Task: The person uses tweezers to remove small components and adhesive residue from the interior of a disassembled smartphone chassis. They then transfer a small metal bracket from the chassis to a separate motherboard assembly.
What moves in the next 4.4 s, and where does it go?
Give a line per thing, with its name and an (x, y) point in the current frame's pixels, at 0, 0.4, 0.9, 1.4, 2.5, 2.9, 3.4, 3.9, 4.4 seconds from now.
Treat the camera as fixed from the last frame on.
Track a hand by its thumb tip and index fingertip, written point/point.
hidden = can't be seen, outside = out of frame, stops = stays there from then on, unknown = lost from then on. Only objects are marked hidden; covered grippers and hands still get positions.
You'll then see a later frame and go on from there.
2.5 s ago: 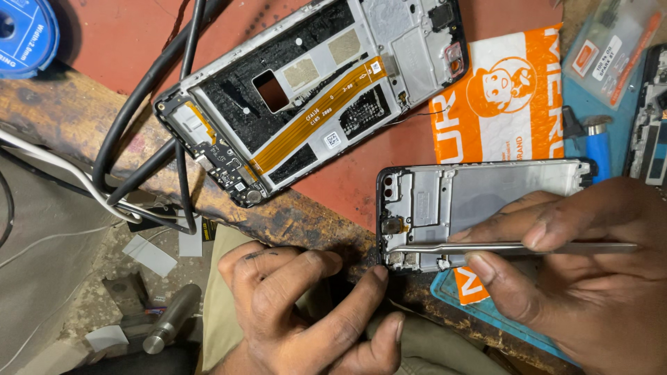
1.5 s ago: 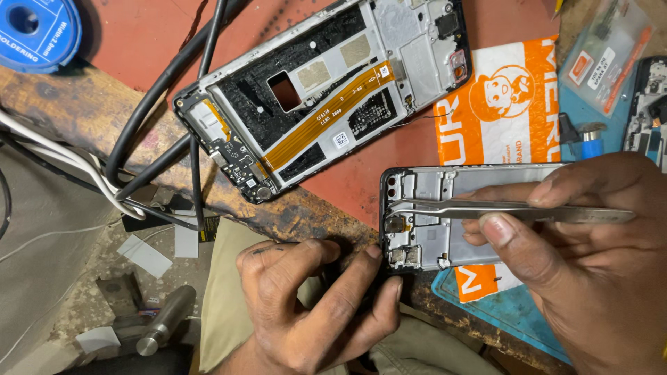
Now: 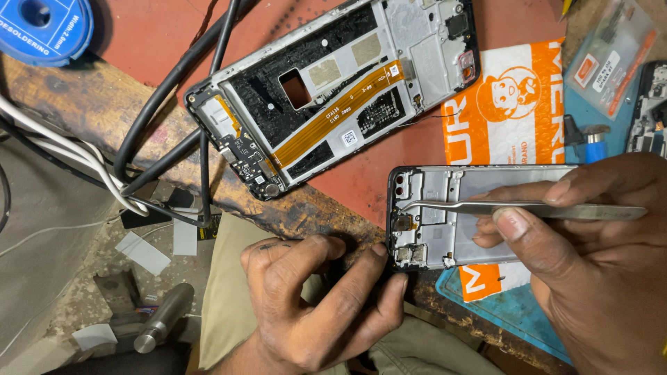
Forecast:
curved metal tweezers: (523, 209) (524, 208) (518, 232) (542, 236) (521, 244) (521, 247) (535, 246) (524, 246) (525, 244)
right hand: (516, 213)/(563, 185) (511, 211)/(556, 180) (505, 235)/(543, 193) (518, 243)/(565, 198) (489, 246)/(541, 221) (490, 241)/(542, 222) (498, 241)/(551, 219) (483, 243)/(539, 223) (487, 241)/(538, 219)

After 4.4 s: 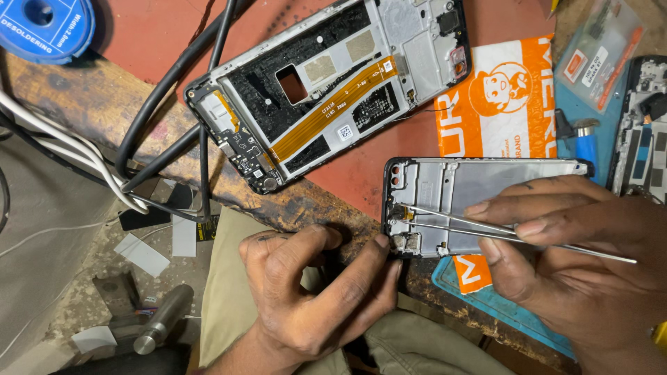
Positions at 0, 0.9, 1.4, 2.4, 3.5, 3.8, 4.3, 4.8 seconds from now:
curved metal tweezers: (519, 236) (522, 231) (520, 217) (514, 202) (518, 195) (520, 190) (494, 168) (464, 177)
left hand: (389, 258)/(381, 244) (389, 259)/(381, 243) (387, 258)/(380, 242) (386, 259)/(379, 243) (396, 262)/(388, 227) (402, 262)/(392, 224) (407, 260)/(393, 219) (403, 264)/(390, 221)
right hand: (483, 235)/(532, 212) (491, 229)/(544, 205) (495, 224)/(534, 204) (500, 210)/(533, 188) (507, 208)/(533, 188) (513, 203)/(546, 174) (450, 213)/(472, 183) (416, 218)/(448, 199)

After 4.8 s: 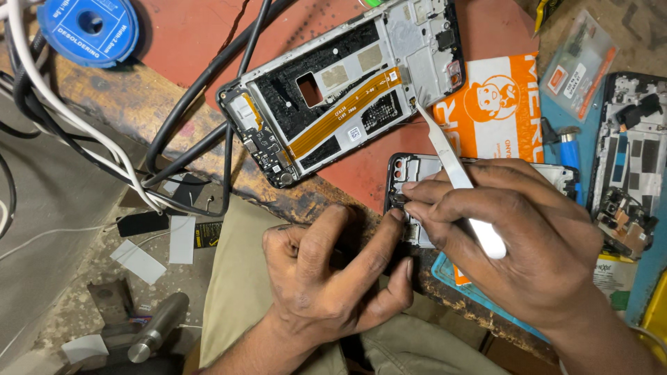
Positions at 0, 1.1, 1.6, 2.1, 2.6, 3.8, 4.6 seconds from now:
curved metal tweezers: (459, 177) (446, 174) (449, 172) (445, 175) (553, 170) (507, 129) (483, 132)
bare grey phone chassis: (480, 206) (483, 206) (482, 205) (482, 205) (479, 201) (468, 183) (471, 175)
small dark component with orange flex tab: (399, 201) (402, 202) (400, 201) (400, 200) (402, 199) (383, 180) (389, 172)
left hand: (402, 261)/(391, 219) (404, 261)/(394, 217) (406, 260)/(394, 216) (405, 262)/(392, 216) (403, 259)/(393, 214) (384, 238)/(370, 195) (391, 233)/(381, 186)
right hand: (415, 216)/(445, 196) (412, 231)/(438, 209) (408, 209)/(438, 197) (401, 216)/(434, 201) (574, 209)/(548, 149) (468, 152)/(480, 112) (450, 150)/(463, 123)

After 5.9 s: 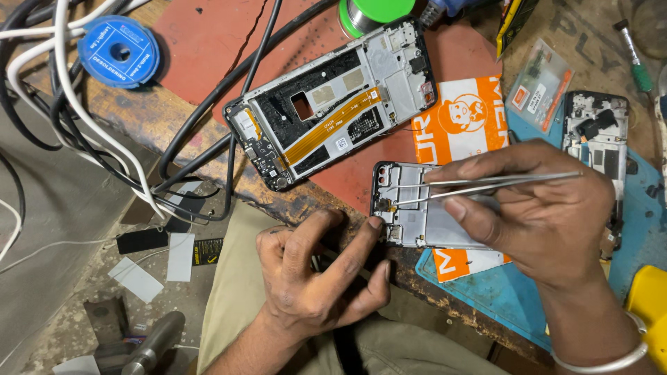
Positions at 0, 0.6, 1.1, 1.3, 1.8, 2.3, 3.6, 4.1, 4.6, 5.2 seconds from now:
curved metal tweezers: (488, 185) (492, 223) (502, 245) (502, 241) (502, 235) (493, 202) (482, 220) (468, 208) (472, 208) (470, 228)
small dark component with orange flex tab: (385, 205) hidden hidden hidden hidden (352, 274) hidden hidden hidden hidden
left hand: (380, 263)/(371, 226) (373, 244)/(380, 207) (362, 233)/(356, 218) (374, 235)/(362, 211) (381, 207)/(380, 188) (341, 279)/(345, 259) (386, 261)/(341, 217) (382, 258)/(361, 230) stops
right hand: (462, 203)/(476, 171) (454, 224)/(476, 200) (477, 239)/(504, 220) (474, 237)/(500, 218) (477, 229)/(506, 212) (519, 222)/(507, 191) (453, 229)/(463, 199) (443, 214)/(448, 187) (447, 210)/(454, 190) (442, 228)/(455, 203)

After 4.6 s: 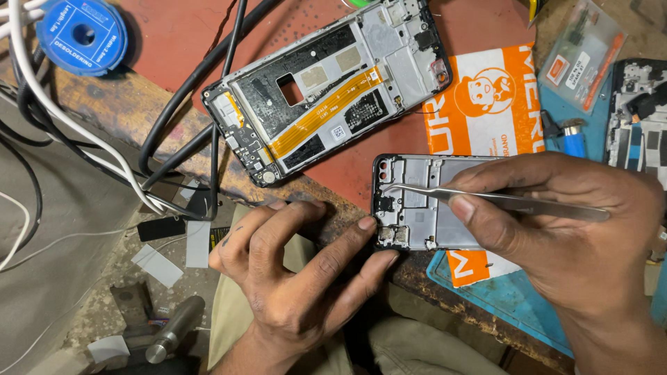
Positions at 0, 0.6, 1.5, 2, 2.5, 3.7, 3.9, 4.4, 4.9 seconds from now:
curved metal tweezers: (494, 200) (491, 224) (490, 202) (506, 204) (507, 203) (516, 205) (514, 207) (515, 207) (504, 208)
left hand: (390, 257)/(366, 224) (391, 258)/(363, 222) (390, 258)/(367, 224) (391, 259)/(365, 225) (391, 260)/(357, 231) (391, 260)/(367, 232) (392, 263)/(361, 232) (389, 259)/(377, 234) (390, 262)/(377, 232)
right hand: (464, 201)/(473, 178) (457, 222)/(473, 195) (468, 207)/(476, 178) (476, 205)/(492, 183) (480, 203)/(492, 182) (488, 200)/(503, 187) (485, 202)/(497, 189) (485, 204)/(498, 185) (475, 207)/(489, 186)

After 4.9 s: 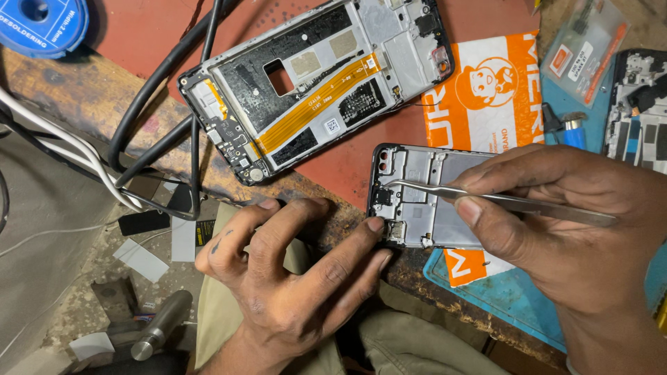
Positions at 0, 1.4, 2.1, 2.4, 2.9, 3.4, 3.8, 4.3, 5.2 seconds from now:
curved metal tweezers: (502, 201) (493, 202) (486, 202) (486, 202) (511, 208) (553, 225) (482, 238) (625, 183) (609, 239)
left hand: (385, 256)/(372, 227) (381, 248)/(368, 197) (384, 269)/(357, 206) (383, 263)/(358, 206) (379, 259)/(351, 211) (378, 264)/(350, 227) (375, 264)/(354, 229) (373, 258)/(376, 225) (376, 259)/(321, 205)
right hand: (472, 200)/(487, 178) (457, 204)/(472, 176) (461, 206)/(467, 179) (458, 207)/(466, 180) (476, 211)/(490, 180) (517, 223)/(538, 198) (449, 241)/(460, 210) (626, 210)/(633, 201) (565, 247)/(581, 214)

